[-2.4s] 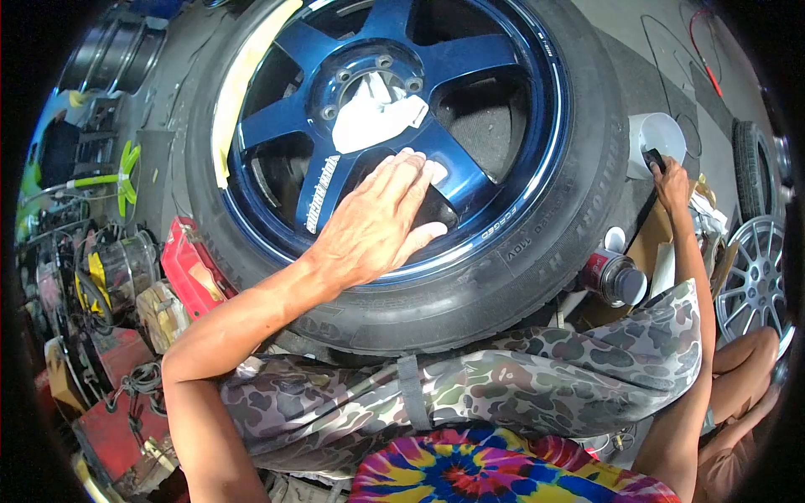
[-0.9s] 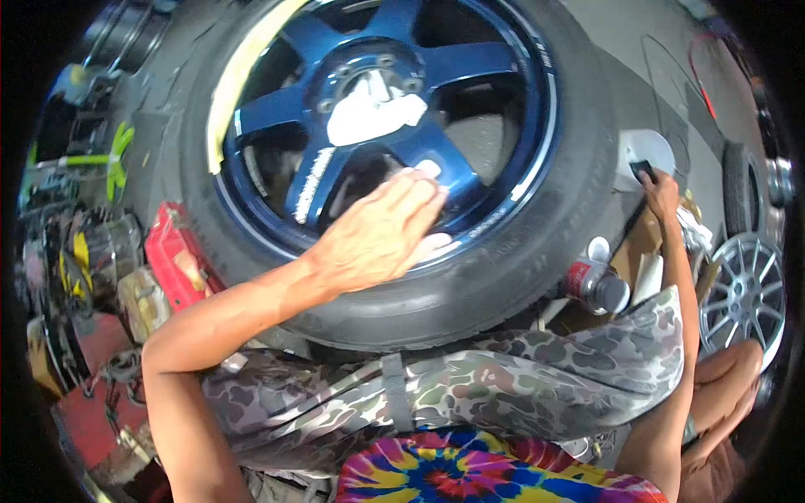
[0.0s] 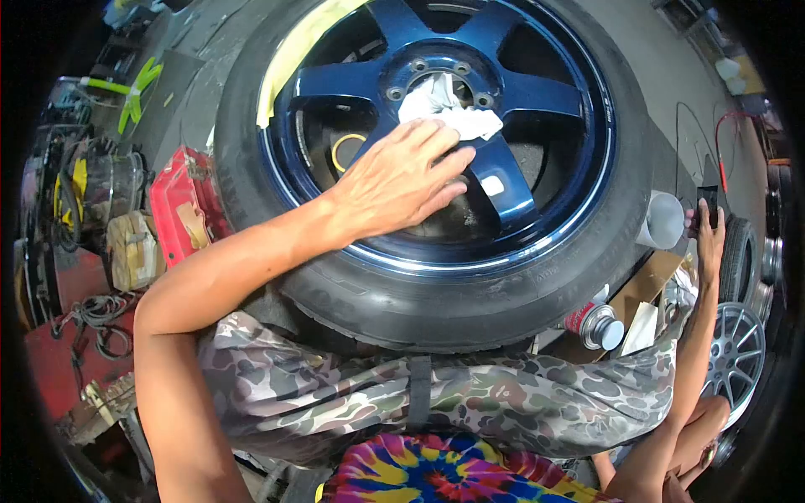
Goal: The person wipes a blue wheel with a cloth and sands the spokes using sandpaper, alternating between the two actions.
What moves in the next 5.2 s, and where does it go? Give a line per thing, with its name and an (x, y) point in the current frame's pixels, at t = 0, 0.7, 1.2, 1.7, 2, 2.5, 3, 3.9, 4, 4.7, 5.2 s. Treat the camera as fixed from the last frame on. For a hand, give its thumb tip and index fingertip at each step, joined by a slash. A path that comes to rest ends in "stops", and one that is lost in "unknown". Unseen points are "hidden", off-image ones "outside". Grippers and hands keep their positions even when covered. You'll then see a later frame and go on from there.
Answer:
white cloth: (447, 111) (447, 111) (447, 111) (448, 115) (475, 145) (478, 144) (443, 113) (443, 104) stops
black and yellow sandpaper: (707, 205) (692, 229) (689, 221) (683, 209) (680, 208) (682, 204) (681, 206) (561, 238) (526, 237) (504, 242) (501, 219)
left hand: (455, 190)/(469, 148) (424, 132)/(400, 91) (356, 76)/(336, 59) (443, 157)/(455, 138) (475, 232)/(500, 202) (486, 270)/(516, 223) (489, 202)/(480, 124) (493, 206)/(477, 113) (490, 195)/(473, 110) (471, 143)/(470, 115) (470, 147)/(471, 119)
right hand: (702, 198)/(701, 200) (682, 224)/(681, 233) (677, 218)/(687, 235) (673, 205)/(679, 221) (670, 201)/(679, 226) (669, 198)/(680, 221) (669, 199)/(681, 224) (550, 238)/(556, 213) (521, 248)/(521, 213) (502, 268)/(495, 215) (505, 246)/(494, 187)

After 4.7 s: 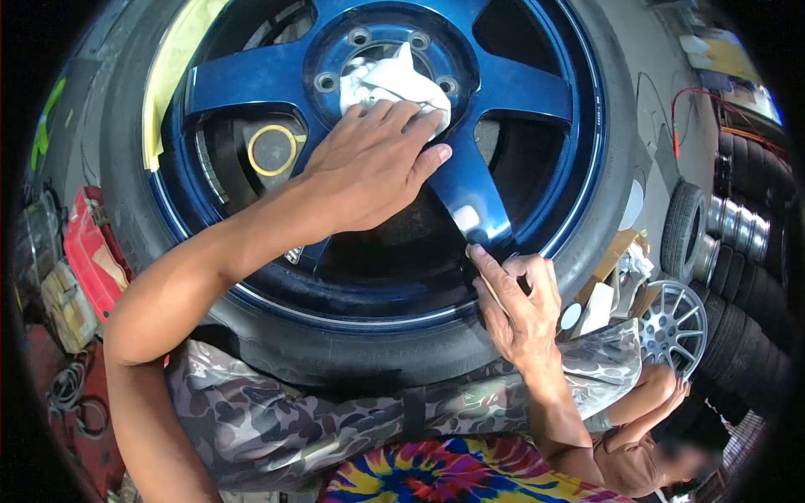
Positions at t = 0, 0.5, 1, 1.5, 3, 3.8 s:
black and yellow sandpaper: (482, 269) (476, 242) (478, 245) (470, 252) (570, 238) (470, 248)
left hand: (440, 152)/(433, 108) (438, 156)/(435, 114) (436, 154)/(436, 111) (438, 151)/(436, 109) (482, 224)/(445, 110) (449, 172)/(440, 107)
right hand: (477, 290)/(475, 246) (479, 265)/(471, 210) (484, 265)/(475, 215) (480, 265)/(468, 219) (555, 238)/(562, 230) (494, 264)/(477, 224)

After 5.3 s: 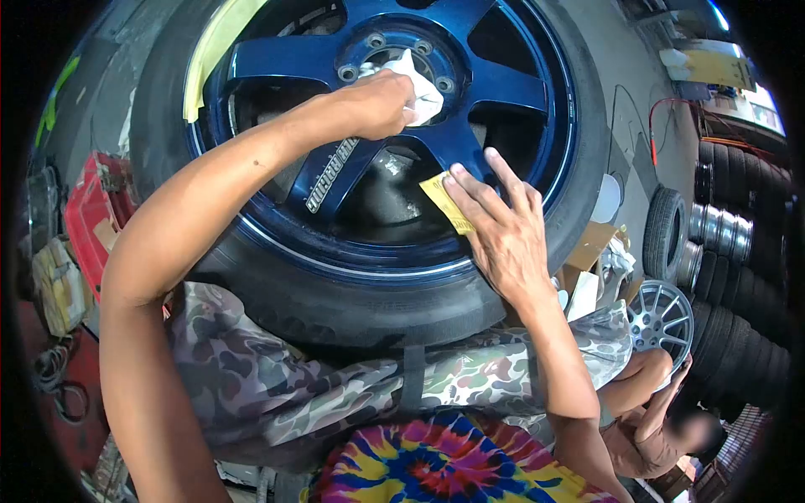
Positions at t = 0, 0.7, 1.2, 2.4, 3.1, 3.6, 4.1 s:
white cloth: (413, 86) (440, 101) (428, 126) (401, 105) (413, 103) (425, 108) (427, 110)
black and yellow sandpaper: (447, 201) (548, 210) (577, 194) (573, 210) (522, 219) (511, 216) (507, 219)
left hand: (414, 114)/(407, 110) (444, 106)/(438, 109) (439, 214)/(480, 182) (437, 182)/(417, 123) (469, 196)/(445, 111) (451, 170)/(440, 108) (451, 171)/(445, 109)
right hand: (476, 224)/(450, 182) (545, 212)/(538, 181) (570, 192)/(567, 177) (567, 201)/(577, 210) (509, 208)/(512, 196) (492, 208)/(500, 203) (487, 205)/(491, 204)

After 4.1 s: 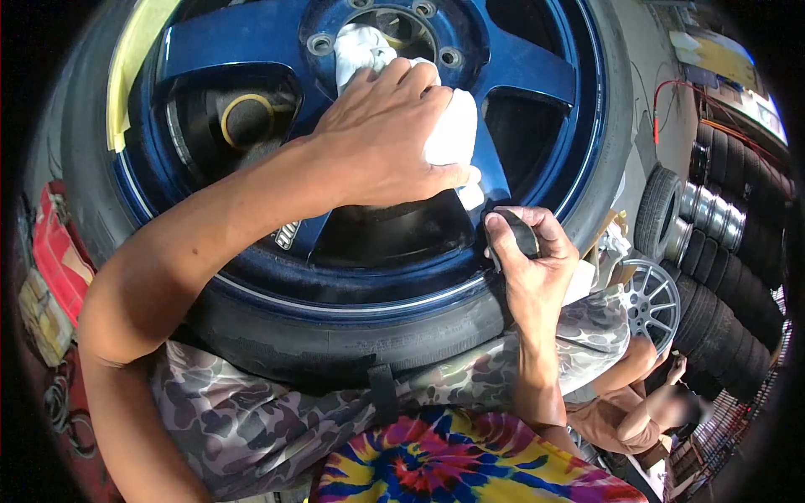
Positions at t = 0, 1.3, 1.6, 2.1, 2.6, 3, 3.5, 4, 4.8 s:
black and yellow sandpaper: (513, 234) (513, 232) (513, 232) (518, 236) (513, 233) (514, 234) (512, 235) (513, 234) (557, 224)
left hand: (449, 170)/(444, 89) (449, 172)/(441, 93) (449, 172)/(441, 93) (448, 173)/(437, 91) (449, 171)/(440, 91) (451, 174)/(441, 93) (449, 173)/(442, 94) (447, 172)/(438, 94) (460, 197)/(440, 92)
right hand: (492, 216)/(496, 213) (491, 213)/(496, 213) (491, 214)/(496, 214) (497, 217)/(508, 219) (490, 213)/(500, 215) (491, 215)/(501, 216) (491, 217)/(499, 219) (491, 216)/(501, 217) (551, 196)/(558, 201)

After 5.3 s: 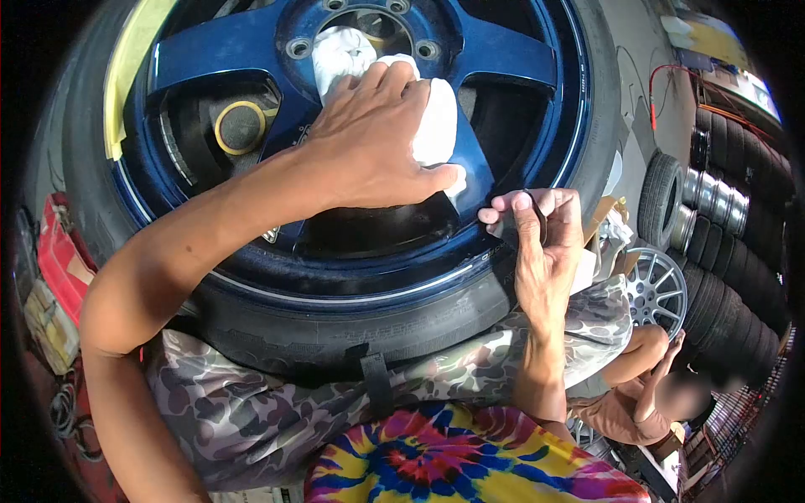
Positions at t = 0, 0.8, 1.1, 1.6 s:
black and yellow sandpaper: (519, 224) (485, 232) (483, 221) (478, 215)
right hand: (516, 194)/(534, 209) (471, 234)/(480, 203) (461, 230)/(469, 199) (462, 230)/(466, 197)

